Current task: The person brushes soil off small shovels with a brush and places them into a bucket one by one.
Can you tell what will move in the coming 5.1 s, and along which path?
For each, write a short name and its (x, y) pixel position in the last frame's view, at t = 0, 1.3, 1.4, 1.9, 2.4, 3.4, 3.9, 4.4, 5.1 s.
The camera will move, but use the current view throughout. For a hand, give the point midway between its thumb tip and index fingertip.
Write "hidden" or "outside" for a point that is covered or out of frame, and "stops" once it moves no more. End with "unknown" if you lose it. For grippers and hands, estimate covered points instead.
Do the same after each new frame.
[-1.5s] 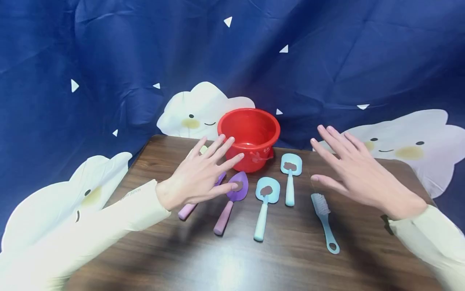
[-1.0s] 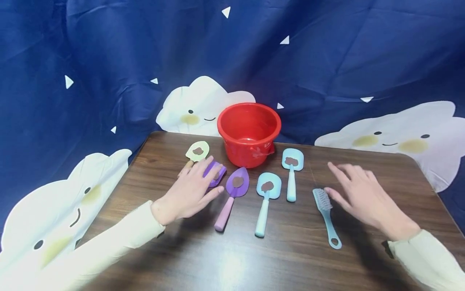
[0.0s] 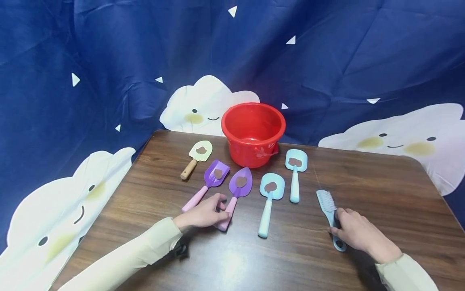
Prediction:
pointed purple shovel with pink handle: (235, 198) (236, 196) (237, 197) (237, 201) (237, 203) (236, 208) (239, 210) (242, 210) (242, 214)
light blue brush: (331, 219) (337, 206) (340, 201) (324, 183) (283, 184) (258, 197) (259, 197) (262, 190) (265, 180)
left hand: (233, 206) (243, 208) (243, 208) (246, 215) (249, 218) (253, 222) (253, 223) (255, 224) (255, 228)
right hand: (338, 224) (344, 212) (345, 208) (331, 186) (292, 187) (265, 199) (266, 198) (269, 191) (271, 181)

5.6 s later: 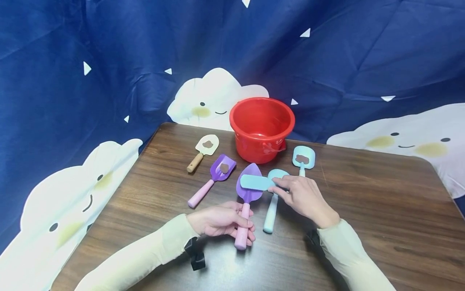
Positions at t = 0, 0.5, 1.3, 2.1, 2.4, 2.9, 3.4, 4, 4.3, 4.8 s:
light blue brush: (268, 184) (275, 174) (270, 181) (271, 190) (272, 183) (270, 184) (271, 181) (269, 181) (261, 197) (271, 182)
right hand: (276, 186) (281, 175) (277, 183) (280, 190) (280, 184) (279, 185) (278, 183) (275, 187) (271, 203) (279, 188)

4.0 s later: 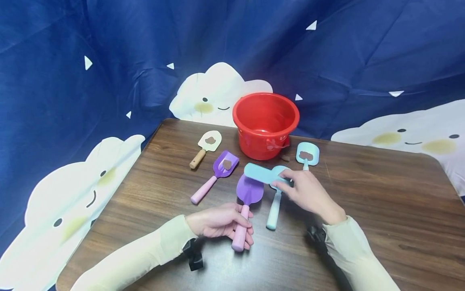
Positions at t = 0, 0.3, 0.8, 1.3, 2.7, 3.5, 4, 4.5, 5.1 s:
light blue brush: (272, 178) (264, 194) (275, 179) (263, 195) (268, 192) (280, 178) (267, 193) (272, 184) (270, 185)
right hand: (279, 183) (274, 200) (283, 185) (273, 201) (276, 197) (287, 184) (276, 199) (279, 189) (278, 192)

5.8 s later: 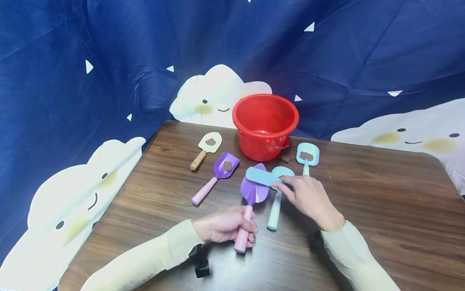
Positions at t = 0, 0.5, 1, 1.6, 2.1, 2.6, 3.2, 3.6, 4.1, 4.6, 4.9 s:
light blue brush: (275, 181) (270, 188) (272, 187) (269, 183) (265, 194) (275, 178) (266, 192) (271, 184) (277, 174) (268, 194) (270, 187)
right hand: (282, 187) (278, 193) (278, 192) (279, 190) (275, 201) (283, 184) (277, 198) (279, 190) (285, 182) (277, 201) (279, 192)

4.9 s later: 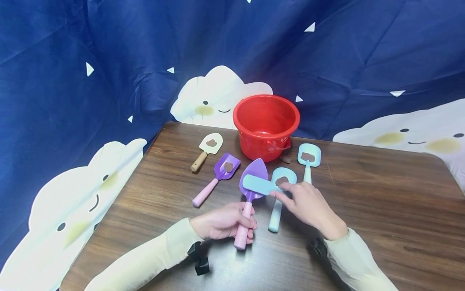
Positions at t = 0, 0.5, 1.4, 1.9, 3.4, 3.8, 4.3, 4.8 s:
light blue brush: (271, 188) (280, 172) (275, 179) (275, 177) (269, 192) (271, 188) (280, 171) (267, 189)
right hand: (280, 193) (288, 179) (284, 187) (284, 185) (279, 198) (279, 194) (290, 177) (279, 196)

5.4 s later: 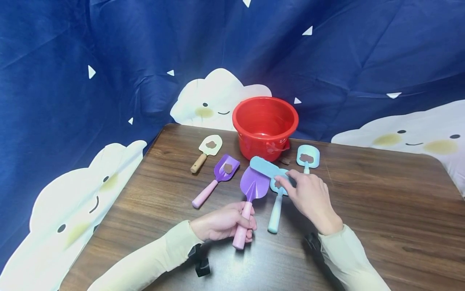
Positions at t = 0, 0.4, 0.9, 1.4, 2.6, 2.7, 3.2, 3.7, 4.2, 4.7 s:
light blue brush: (278, 173) (283, 168) (294, 168) (299, 167) (271, 183) (268, 187) (268, 186) (285, 172) (272, 186) (274, 188)
left hand: (258, 220) (259, 222) (258, 215) (255, 210) (256, 215) (256, 215) (255, 216) (257, 218) (260, 211) (256, 214)
right hand: (286, 180) (293, 173) (303, 173) (308, 172) (279, 189) (277, 194) (276, 193) (293, 176) (280, 193) (282, 195)

